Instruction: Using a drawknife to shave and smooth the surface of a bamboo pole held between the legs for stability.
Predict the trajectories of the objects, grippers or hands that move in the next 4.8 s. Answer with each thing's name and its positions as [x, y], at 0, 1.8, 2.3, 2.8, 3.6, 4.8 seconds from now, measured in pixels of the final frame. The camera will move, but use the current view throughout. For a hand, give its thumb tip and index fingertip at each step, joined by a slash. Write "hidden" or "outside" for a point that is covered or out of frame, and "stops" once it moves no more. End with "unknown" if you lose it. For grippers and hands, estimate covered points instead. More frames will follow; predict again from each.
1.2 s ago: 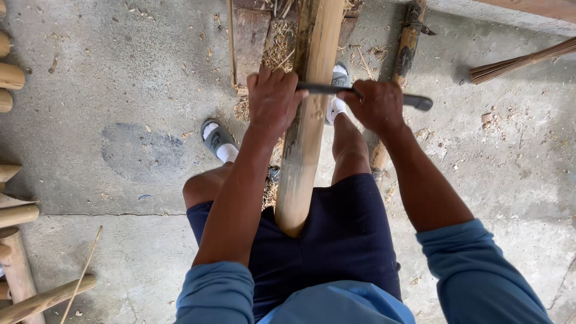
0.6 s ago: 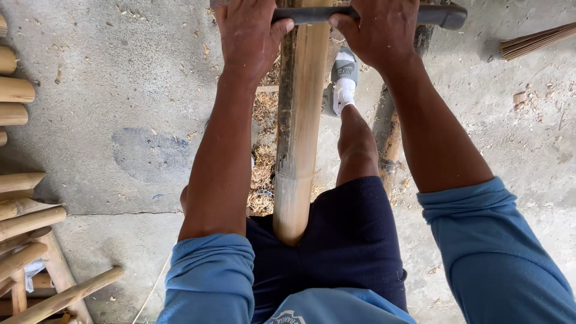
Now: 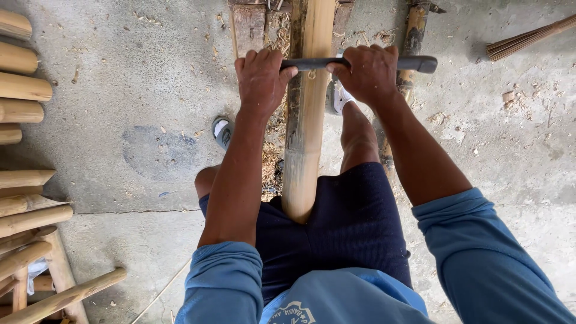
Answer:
long dark-handled knife: [337, 64] hidden outside [334, 20] [331, 110] [325, 137]

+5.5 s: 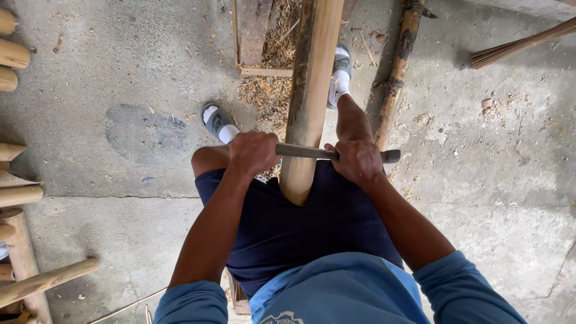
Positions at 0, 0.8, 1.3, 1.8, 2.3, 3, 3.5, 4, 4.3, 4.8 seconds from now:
long dark-handled knife: [317, 153] [330, 70] outside outside [311, 126] outside outside outside [328, 76] [326, 110]
left hand: [276, 156]/[269, 149] [283, 77]/[274, 78] outside outside [266, 117]/[260, 117] outside unknown
right hand: [325, 141]/[345, 147] [347, 68]/[357, 75] outside unknown

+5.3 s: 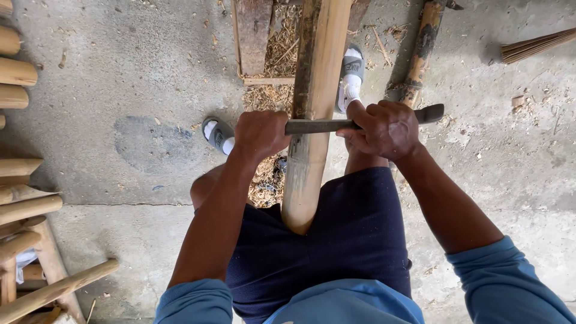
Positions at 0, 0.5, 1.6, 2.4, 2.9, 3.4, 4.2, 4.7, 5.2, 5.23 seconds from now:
long dark-handled knife: [337, 125] [329, 133] [302, 13] [296, 66] [309, 33] [320, 83] [300, 148] [301, 126] [301, 9] outside
partly shaved bamboo pole: [313, 108] [313, 108] [323, 69] [293, 66] [296, 78] [280, 81] [291, 73] stops
left hand: [291, 134]/[279, 130] [281, 136]/[274, 135] [311, 119]/[291, 101] [302, 146]/[272, 126] [309, 145]/[282, 129] [290, 118]/[251, 95] [261, 137]/[248, 133] [258, 123]/[242, 121] [252, 0]/[228, 1] outside
right hand: [336, 133]/[358, 115] [331, 141]/[359, 136] [312, 41]/[345, 52] [291, 88]/[304, 88] [302, 77]/[314, 81] [325, 125]/[334, 126] [323, 167]/[332, 150] [338, 122]/[345, 132] [350, 17]/[356, 34] [351, 5]/[358, 21]

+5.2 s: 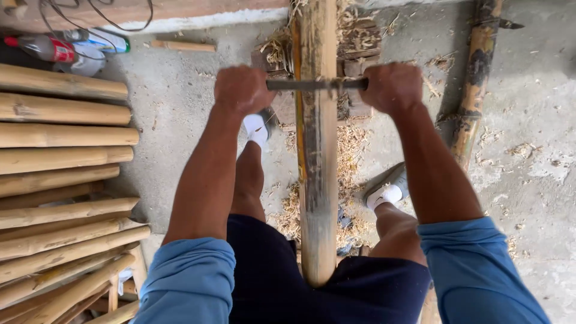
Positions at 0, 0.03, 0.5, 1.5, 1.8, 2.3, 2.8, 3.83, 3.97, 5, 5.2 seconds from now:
long dark-handled knife: [318, 85] [317, 74] [326, 32] [335, 180] [322, 154] [327, 24] [330, 30] [319, 170] [320, 157] [334, 65] [337, 47]
left hand: [274, 87]/[257, 90] [274, 76]/[256, 79] [277, 54]/[265, 50] [293, 175]/[284, 174] [282, 149]/[274, 146] [281, 39]/[271, 30] [286, 36]/[274, 30] [276, 164]/[269, 159] [275, 148]/[267, 145] unknown

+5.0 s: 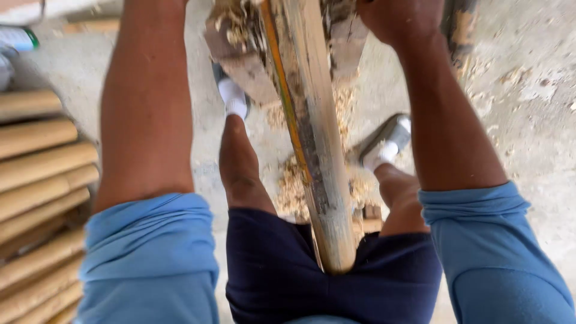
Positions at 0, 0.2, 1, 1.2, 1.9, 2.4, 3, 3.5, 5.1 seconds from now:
long dark-handled knife: [305, 25] outside [308, 154] [307, 119] [293, 65] [319, 183] [277, 14] hidden [300, 65]

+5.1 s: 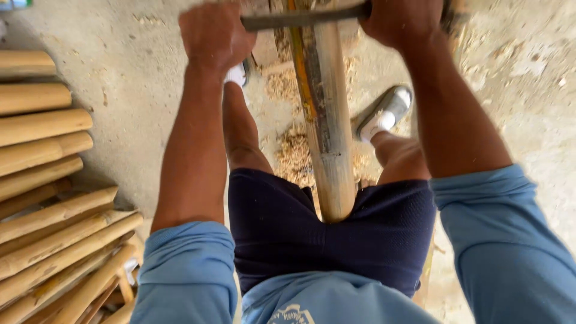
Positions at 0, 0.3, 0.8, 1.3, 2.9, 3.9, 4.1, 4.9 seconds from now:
long dark-handled knife: [308, 18] [320, 106] [326, 62] hidden [315, 5] [343, 122] [341, 114] [320, 125]
left hand: [246, 28]/[233, 29] [269, 108]/[257, 106] [266, 67]/[258, 67] [252, 22]/[241, 18] [276, 21]/outside [299, 132]/[284, 135] [300, 127]/[283, 130] [269, 133]/[256, 136]
right hand: outside/[372, 2] [371, 86]/[386, 105] [376, 51]/[388, 60] outside [326, 13]/[336, 2] [341, 129]/[359, 129] [340, 117]/[357, 119] [364, 108]/[384, 120]

